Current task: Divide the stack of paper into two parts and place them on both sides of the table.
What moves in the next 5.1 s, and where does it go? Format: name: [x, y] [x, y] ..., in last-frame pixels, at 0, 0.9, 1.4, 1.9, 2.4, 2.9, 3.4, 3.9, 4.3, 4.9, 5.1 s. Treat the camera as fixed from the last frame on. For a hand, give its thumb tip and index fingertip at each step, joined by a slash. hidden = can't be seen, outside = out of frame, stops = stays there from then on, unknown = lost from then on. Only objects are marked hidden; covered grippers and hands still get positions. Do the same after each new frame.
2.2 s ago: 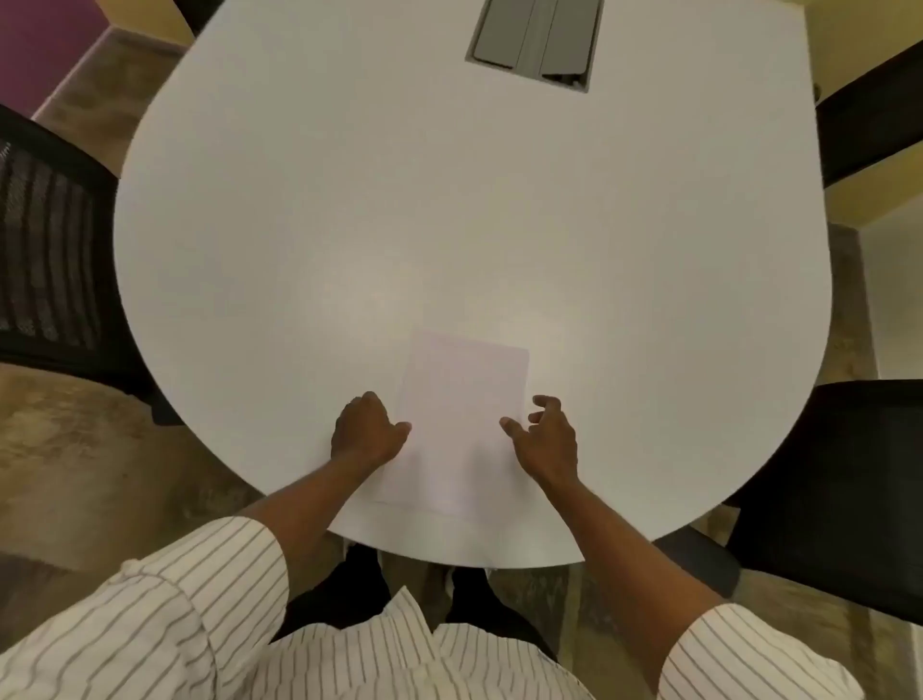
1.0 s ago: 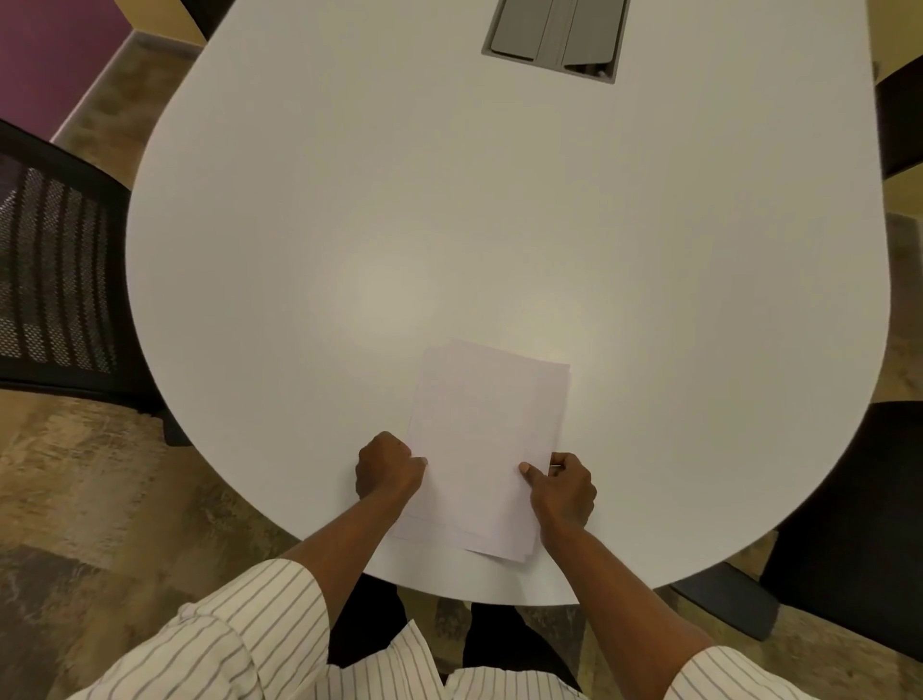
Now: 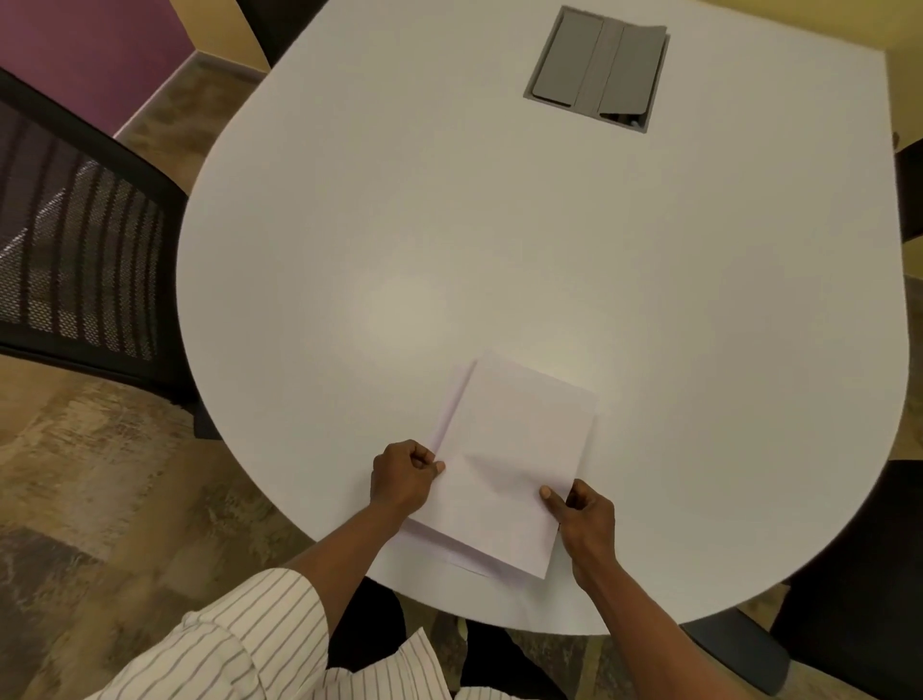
white paper sheet: [505, 462] [398, 416] [363, 407] [323, 348] [315, 297] [320, 277] [331, 275] [322, 264] stops
left hand: [442, 465]/[432, 465] [313, 411]/[306, 417] [282, 383]/[274, 388] [249, 311]/[243, 314] [252, 254]/[248, 253] [262, 229]/[259, 227] [267, 225]/[265, 219] [310, 247]/[306, 254] [387, 376]/[373, 381] [434, 467]/[396, 448] [443, 476]/[401, 457]
right hand: [542, 493]/[546, 487] [430, 446]/[430, 466] [384, 442]/[393, 463] [333, 390]/[340, 399] [313, 325]/[311, 334] [310, 309]/[305, 311] [309, 307]/[307, 316] [337, 316]/[337, 333] [462, 393]/[459, 403] [523, 485]/[568, 486] [521, 494]/[566, 492]

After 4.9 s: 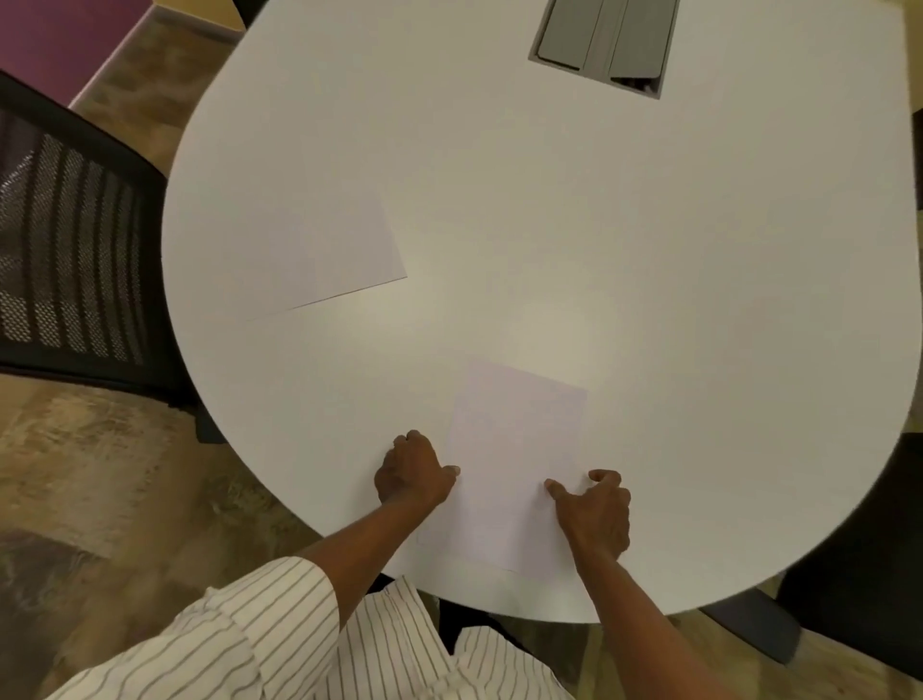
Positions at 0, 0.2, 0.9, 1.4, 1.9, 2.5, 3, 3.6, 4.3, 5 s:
white paper sheet: [513, 465] [513, 465] [513, 468] [511, 474] [519, 483] [588, 486] [679, 453] [737, 404] [724, 389] [717, 389]
left hand: [456, 466]/[414, 447] [465, 474]/[420, 456] [461, 481]/[444, 482] [460, 471]/[452, 483] [468, 478]/[453, 482] [530, 490]/[519, 495] [658, 502]/[640, 507] [746, 451]/[738, 463] [726, 437]/[724, 454] [723, 435]/[718, 453]
right hand: [548, 481]/[592, 478] [546, 489]/[590, 484] [555, 495]/[583, 482] [566, 497]/[577, 498] [573, 516]/[589, 506] [654, 520]/[665, 515] [758, 453]/[765, 446] [793, 388]/[800, 382] [773, 366]/[781, 367] [764, 362]/[778, 352]

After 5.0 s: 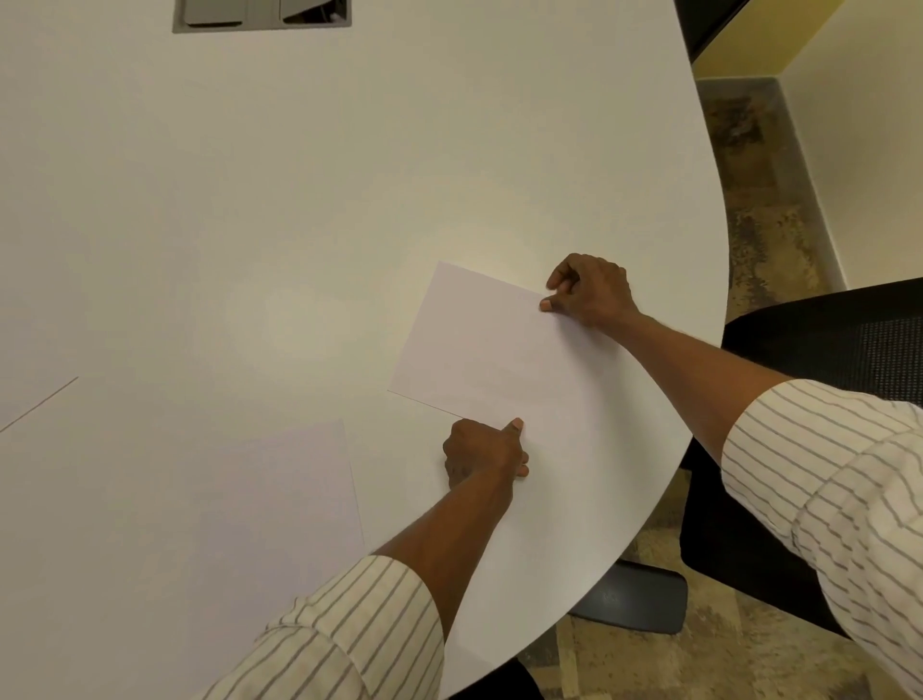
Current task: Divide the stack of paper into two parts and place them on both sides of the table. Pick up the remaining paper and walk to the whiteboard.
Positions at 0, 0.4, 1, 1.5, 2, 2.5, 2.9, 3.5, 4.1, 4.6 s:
white paper sheet: [277, 534] [277, 534] [277, 534] [277, 534] [295, 551] [299, 559] [294, 579] [398, 683] outside outside
left hand: [513, 419]/[510, 444] [483, 455]/[471, 480] [213, 545]/[186, 569] [219, 592]/[170, 595] [206, 607]/[186, 614] [183, 628]/[168, 621] [177, 645]/[167, 636] outside outside outside
right hand: [544, 308]/[556, 290] [539, 321]/[556, 322] [370, 531]/[396, 521] [321, 562]/[363, 539] [328, 568]/[357, 548] [328, 563]/[357, 550] [342, 587]/[354, 579] outside outside outside

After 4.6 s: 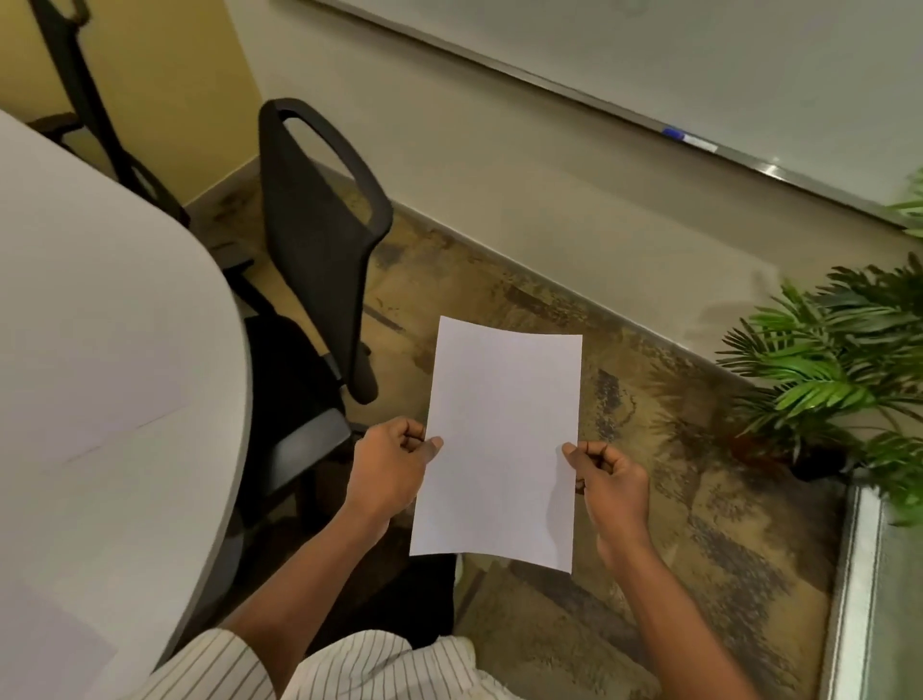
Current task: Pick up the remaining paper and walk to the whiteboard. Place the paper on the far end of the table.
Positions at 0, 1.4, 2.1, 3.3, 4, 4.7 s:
white paper sheet: [502, 443] [513, 144] [407, 63] [257, 2] outside outside
left hand: [437, 436]/[434, 449] [478, 158]/[476, 160] [385, 77]/[381, 80] [246, 18]/[247, 22] outside outside
right hand: [568, 447]/[569, 453] [552, 136]/[555, 141] [439, 62]/[442, 64] outside outside outside

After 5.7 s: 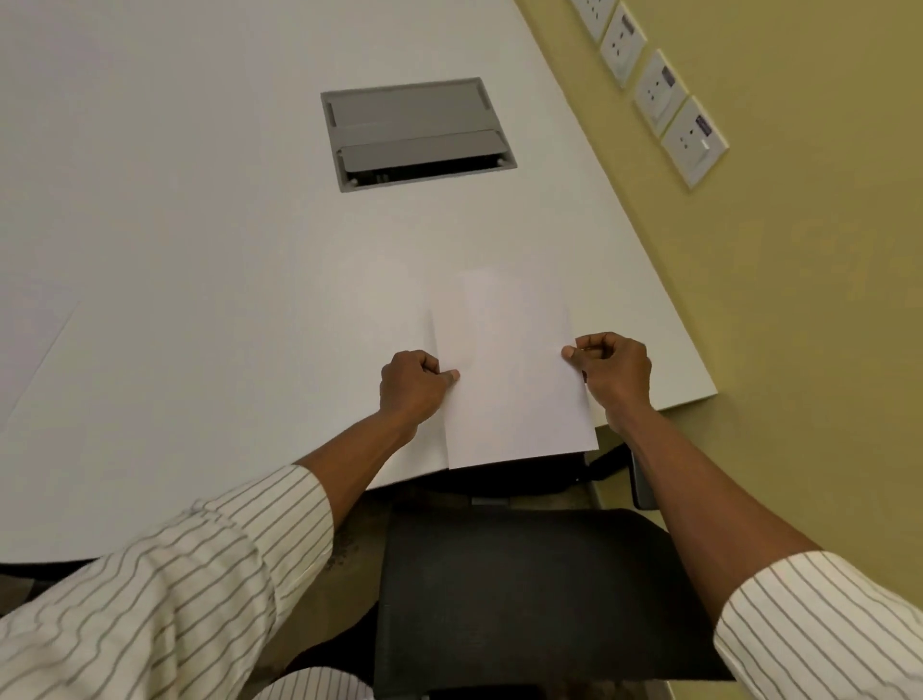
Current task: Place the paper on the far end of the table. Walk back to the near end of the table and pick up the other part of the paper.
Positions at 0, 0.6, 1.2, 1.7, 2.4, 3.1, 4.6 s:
white paper sheet: [509, 364] [496, 348] [489, 347] [492, 345] [492, 345] hidden hidden
left hand: [456, 373]/[440, 381] [452, 364]/[440, 368] [451, 361]/[423, 358] [449, 358]/[422, 359] [435, 396]/[411, 406] [288, 611]/[271, 635] outside
right hand: [562, 352]/[575, 349] [548, 354]/[550, 335] [539, 349]/[548, 330] [539, 349]/[552, 330] [561, 365]/[566, 361] [376, 538]/[377, 523] outside

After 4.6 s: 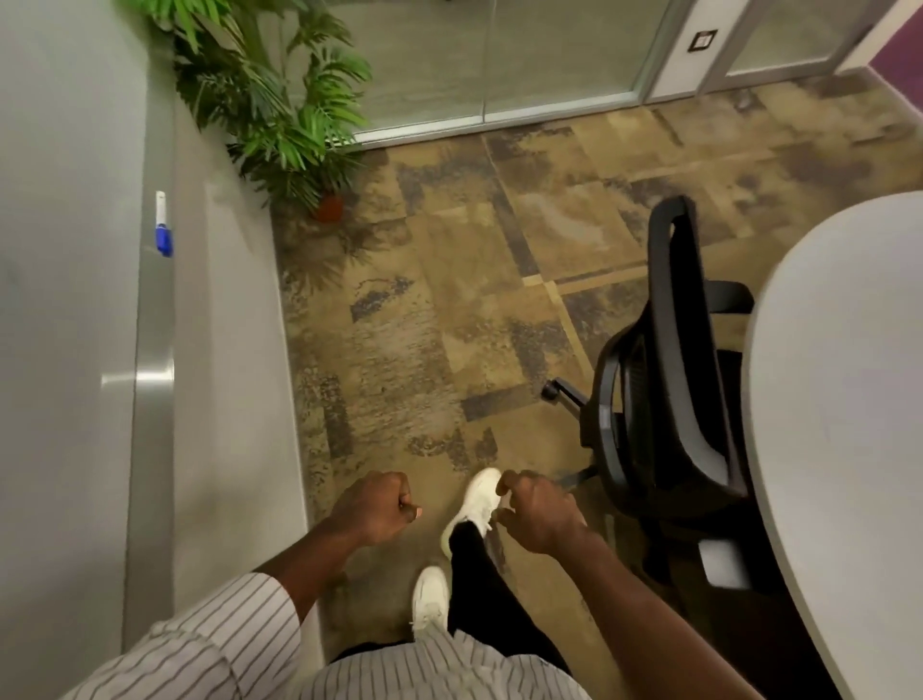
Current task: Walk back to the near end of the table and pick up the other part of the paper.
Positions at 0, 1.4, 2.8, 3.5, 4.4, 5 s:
left hand: [422, 511]/[406, 508] [486, 175]/[477, 171] [740, 60]/[738, 53] [878, 57]/[870, 53] outside outside
right hand: [495, 510]/[502, 489] [547, 188]/[550, 196] [789, 91]/[789, 104] [902, 100]/[898, 115] outside outside

